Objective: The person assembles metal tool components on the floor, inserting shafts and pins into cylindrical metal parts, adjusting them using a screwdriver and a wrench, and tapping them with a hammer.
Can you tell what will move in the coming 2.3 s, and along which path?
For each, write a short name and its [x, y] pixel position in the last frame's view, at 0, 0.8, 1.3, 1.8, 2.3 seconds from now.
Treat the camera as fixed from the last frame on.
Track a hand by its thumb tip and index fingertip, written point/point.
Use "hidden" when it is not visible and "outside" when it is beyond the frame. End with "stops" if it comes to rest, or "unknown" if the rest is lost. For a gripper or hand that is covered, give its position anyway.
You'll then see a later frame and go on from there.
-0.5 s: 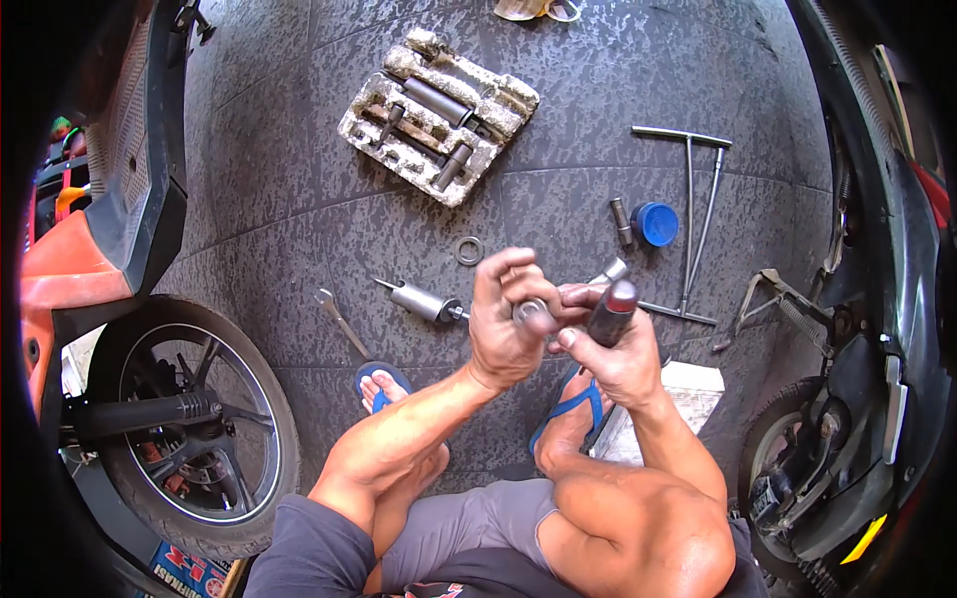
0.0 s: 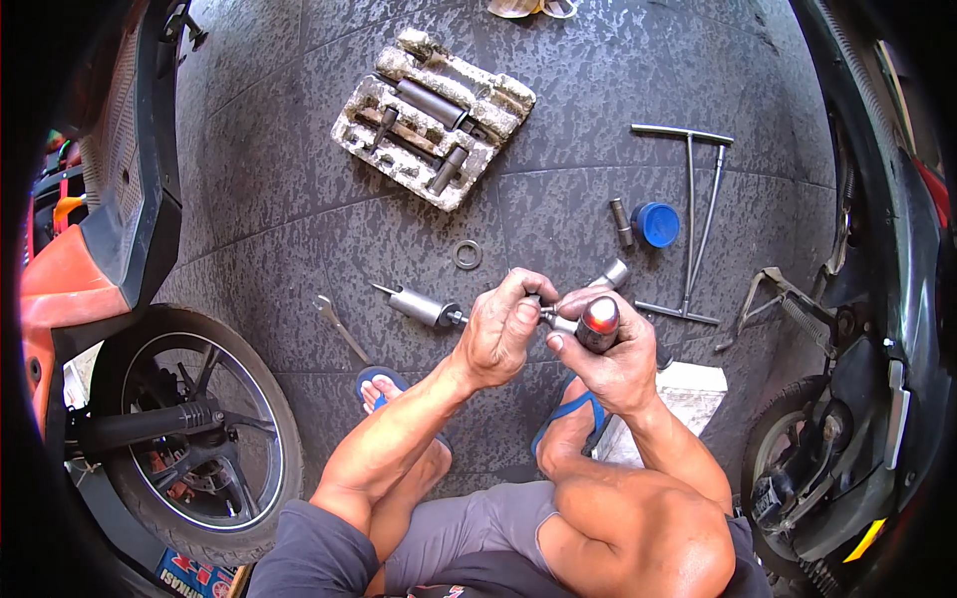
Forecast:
ball-peen hammer with black handle: [601, 314] [598, 292] [618, 302] [649, 296] [618, 310]
short metal shaft with round collar: [547, 315] [512, 294] [524, 286] [541, 281] [527, 210]
left hand: [537, 300]/[549, 288] [558, 287]/[537, 278] [561, 279]/[536, 278] [569, 281]/[549, 271] [534, 274]/[525, 266]
right hand: [555, 333]/[567, 304] [564, 301]/[568, 290] [621, 337]/[640, 311] [619, 360]/[634, 341] [629, 340]/[645, 316]

